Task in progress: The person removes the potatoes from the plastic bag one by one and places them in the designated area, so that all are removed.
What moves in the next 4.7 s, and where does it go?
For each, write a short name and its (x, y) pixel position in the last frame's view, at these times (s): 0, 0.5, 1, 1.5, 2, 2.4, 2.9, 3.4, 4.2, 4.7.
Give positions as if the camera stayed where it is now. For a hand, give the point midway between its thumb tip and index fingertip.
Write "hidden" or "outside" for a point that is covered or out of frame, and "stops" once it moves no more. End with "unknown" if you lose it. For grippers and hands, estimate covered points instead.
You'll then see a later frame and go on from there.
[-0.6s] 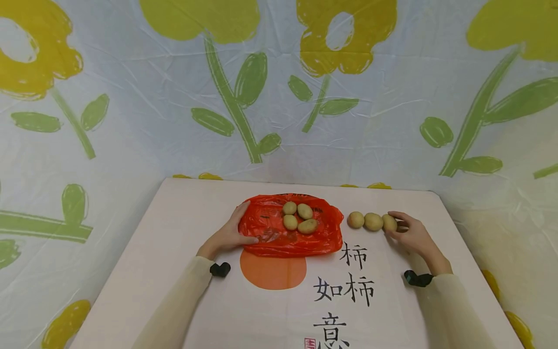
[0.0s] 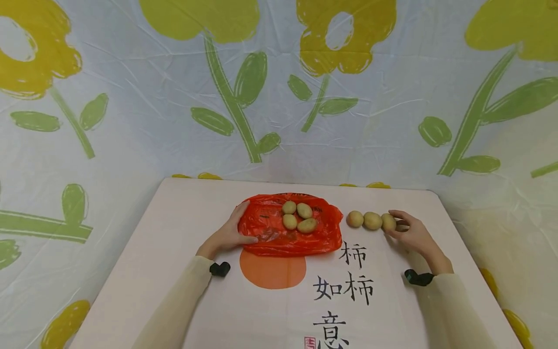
right hand: (390, 222) (392, 212) (378, 199) (346, 189) (320, 184) (302, 181) (293, 191) (290, 201) (289, 205) (290, 207)

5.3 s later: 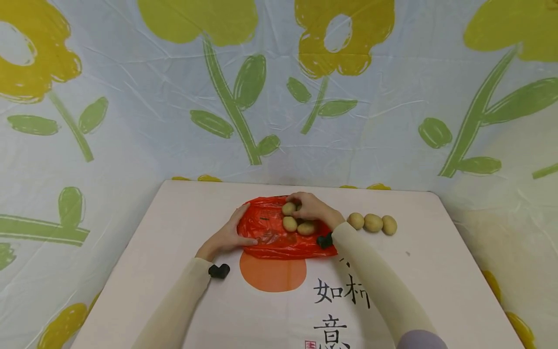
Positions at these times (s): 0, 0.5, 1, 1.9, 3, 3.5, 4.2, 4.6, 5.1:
small yellow potato: (289, 208) (289, 209) (292, 205) (316, 202) (352, 220) (356, 231) (358, 238) stops
right hand: (290, 209) (290, 209) (293, 206) (317, 204) (354, 221) (357, 233) (360, 239) stops

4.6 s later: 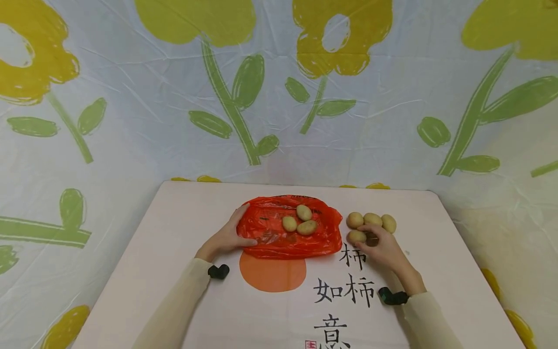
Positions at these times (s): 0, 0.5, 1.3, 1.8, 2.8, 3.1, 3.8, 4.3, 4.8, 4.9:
right hand: (360, 238) (359, 237) (360, 235) (358, 225) (324, 200) (312, 195) (300, 195) (301, 200) (301, 208) (301, 209)

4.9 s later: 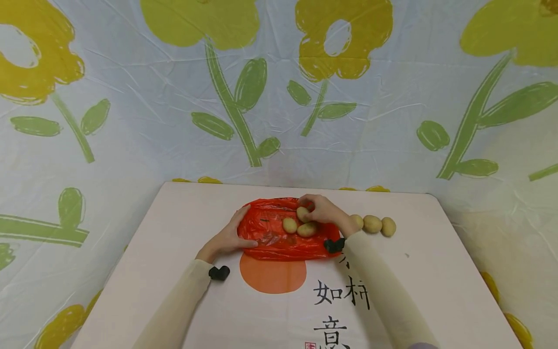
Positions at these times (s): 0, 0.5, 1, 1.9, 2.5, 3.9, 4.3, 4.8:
oval yellow potato: (303, 213) (297, 210) (297, 209) (296, 210) (298, 206) (340, 209) (353, 216) (369, 225)
right hand: (301, 211) (296, 209) (298, 212) (299, 212) (300, 208) (344, 211) (357, 218) (371, 226)

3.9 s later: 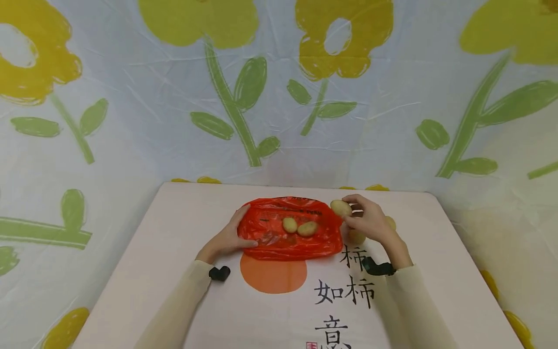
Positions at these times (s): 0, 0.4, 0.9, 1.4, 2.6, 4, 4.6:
oval yellow potato: (341, 208) (353, 215) (369, 224) (375, 233) (376, 239) stops
right hand: (345, 210) (357, 217) (371, 225) (380, 233) (381, 241) (387, 229) (369, 218)

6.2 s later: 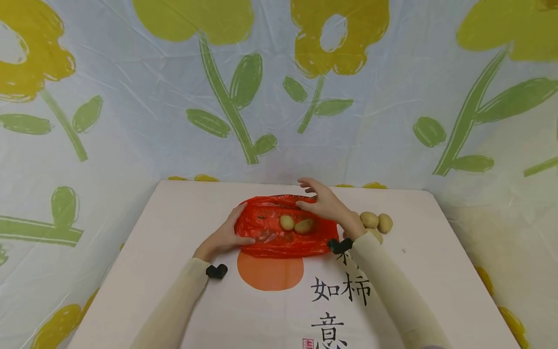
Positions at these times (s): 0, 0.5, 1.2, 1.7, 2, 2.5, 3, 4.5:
right hand: (298, 192) (284, 200) (282, 212) (283, 220) (283, 221) (284, 222) (282, 221) (284, 216)

